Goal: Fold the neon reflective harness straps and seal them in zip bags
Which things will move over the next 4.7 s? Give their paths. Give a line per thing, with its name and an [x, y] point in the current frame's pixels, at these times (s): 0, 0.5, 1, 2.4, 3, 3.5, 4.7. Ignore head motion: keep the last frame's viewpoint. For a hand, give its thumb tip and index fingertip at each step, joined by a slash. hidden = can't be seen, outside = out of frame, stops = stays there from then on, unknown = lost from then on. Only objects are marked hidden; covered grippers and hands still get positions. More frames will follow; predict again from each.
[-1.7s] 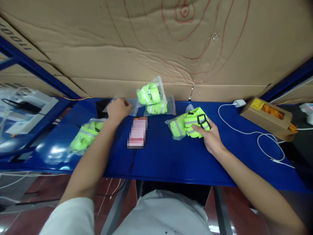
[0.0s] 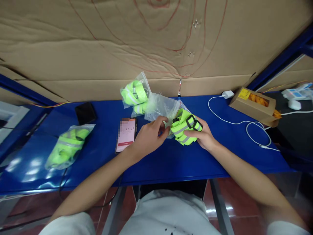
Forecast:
neon reflective harness with black buckles: [185, 126] [183, 127] [188, 134] [186, 145] [184, 139] [180, 143] [177, 150]
clear zip bag: [161, 108] [167, 113] [170, 125] [154, 168] [153, 169] [150, 162] [145, 162]
left hand: [168, 129]/[168, 123] [170, 134]/[171, 120] [179, 151]/[177, 122] [168, 154]/[171, 155] [174, 160]/[172, 147] [174, 156]/[169, 143] [173, 158]/[173, 137]
right hand: [183, 133]/[183, 118] [181, 133]/[179, 119] [190, 140]/[179, 129] [190, 153]/[180, 143] [190, 144]/[178, 134] [178, 149]/[175, 138] [178, 158]/[168, 143]

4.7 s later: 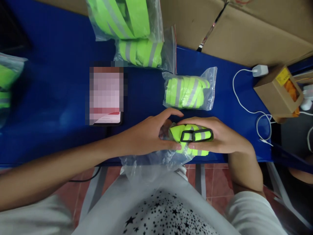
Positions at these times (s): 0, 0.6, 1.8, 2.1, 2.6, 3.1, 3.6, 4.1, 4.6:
neon reflective harness with black buckles: [190, 138] [186, 128] [182, 131] [184, 133] [180, 136] [180, 139] [181, 126] [178, 133] [173, 148]
clear zip bag: [149, 162] [149, 149] [150, 153] [149, 153] [147, 154] [148, 160] [154, 156] [156, 163] [160, 171]
left hand: [183, 148]/[185, 118] [182, 135]/[181, 107] [186, 138]/[182, 109] [185, 136]/[181, 108] [187, 142]/[186, 112] [188, 150]/[190, 130] [186, 135]/[186, 110] [186, 142]/[187, 115] [185, 158]/[191, 128]
right hand: [189, 149]/[177, 125] [183, 132]/[180, 113] [184, 129]/[183, 116] [182, 131]/[185, 121] [177, 134]/[183, 122] [181, 147]/[179, 126] [182, 131]/[184, 107] [179, 132]/[180, 122] [181, 142]/[174, 130]

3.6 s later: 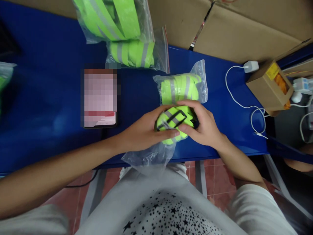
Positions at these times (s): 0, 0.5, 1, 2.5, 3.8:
neon reflective harness with black buckles: [176, 123] [174, 131] [170, 146] [170, 139] [166, 139]
clear zip bag: [151, 155] [153, 161] [158, 169] [170, 133] [165, 134]
left hand: [182, 132]/[180, 108] [182, 139]/[182, 113] [181, 155]/[187, 125] [174, 110]/[172, 96] [169, 100]/[174, 108]
right hand: [177, 128]/[178, 105] [174, 130]/[175, 120] [177, 139]/[170, 128] [186, 119]/[184, 116] [190, 119]/[190, 119]

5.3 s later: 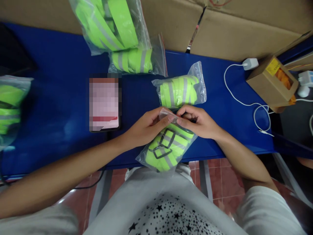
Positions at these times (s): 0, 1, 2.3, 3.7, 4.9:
neon reflective harness with black buckles: [167, 146] [169, 147] [167, 151] [169, 148] [180, 115]
clear zip bag: [166, 142] [168, 143] [167, 147] [167, 145] [184, 111]
left hand: [175, 117]/[176, 121] [170, 116]/[169, 116] [173, 123]/[170, 123] [173, 120]/[171, 120] [173, 126]/[172, 99]
right hand: [177, 123]/[179, 122] [178, 121]/[179, 120] [175, 128]/[176, 125] [177, 125]/[179, 125] [236, 76]/[216, 94]

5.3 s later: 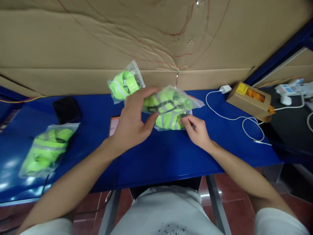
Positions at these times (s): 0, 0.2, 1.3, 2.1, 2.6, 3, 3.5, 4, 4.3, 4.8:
neon reflective harness with black buckles: [168, 102] [179, 89] [172, 91] stops
clear zip bag: [171, 101] [182, 89] [174, 90] stops
neon reflective harness with black buckles: [170, 120] [171, 118] [165, 119] [163, 125] [163, 129] [165, 122] [164, 124] [168, 132] [163, 137] [160, 137]
clear zip bag: [172, 120] [174, 117] [159, 124] [159, 126] [162, 128] [163, 123] [164, 123] [167, 131] [160, 136] [160, 140]
left hand: [160, 112]/[161, 88] [167, 98]/[181, 82] [154, 138]/[154, 135] [152, 137]/[153, 137] [149, 139]/[148, 143] [150, 133]/[146, 135] [151, 130]/[148, 131] [157, 140]/[155, 130] [151, 140]/[151, 137] [150, 145]/[151, 143]
right hand: [184, 118]/[182, 125] [184, 117]/[187, 127] [152, 138]/[149, 132] [155, 141]/[150, 134] [174, 120]/[172, 116] [178, 109]/[179, 110] [175, 119]/[180, 107] unknown

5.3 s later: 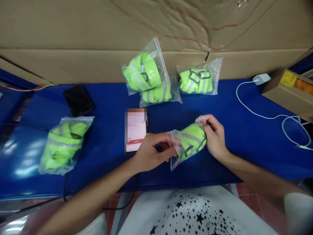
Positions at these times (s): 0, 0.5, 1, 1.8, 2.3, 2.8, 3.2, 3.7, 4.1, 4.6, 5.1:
neon reflective harness with black buckles: [191, 142] [189, 143] [194, 141] [196, 141] [191, 130] [200, 145] [200, 133] [217, 124] [228, 140] stops
clear zip bag: [187, 142] [184, 144] [186, 137] [192, 133] [229, 107] [247, 86] [248, 96] stops
zip bag with loosely coiled neon harness: [145, 70] [145, 70] [145, 70] [145, 70] [145, 70] [145, 70] [147, 71] [150, 76] [167, 93] [190, 114] [218, 118]
left hand: [181, 152]/[180, 148] [183, 151]/[180, 146] [190, 155]/[183, 144] [187, 155]/[185, 133] [185, 148]/[176, 135] [182, 142]/[176, 124] [164, 105]/[157, 77] [162, 87]/[159, 81] [172, 96]/[168, 86] [186, 142]/[172, 137] [187, 152]/[182, 151]
right hand: [200, 124]/[198, 125] [200, 124]/[198, 127] [206, 126]/[202, 125] [231, 138]/[222, 132] [277, 99]/[263, 95] [259, 99]/[290, 74] [191, 145]/[184, 132] [209, 120]/[206, 107] [196, 167]/[186, 153] [213, 137]/[215, 120] [251, 142]/[237, 133]

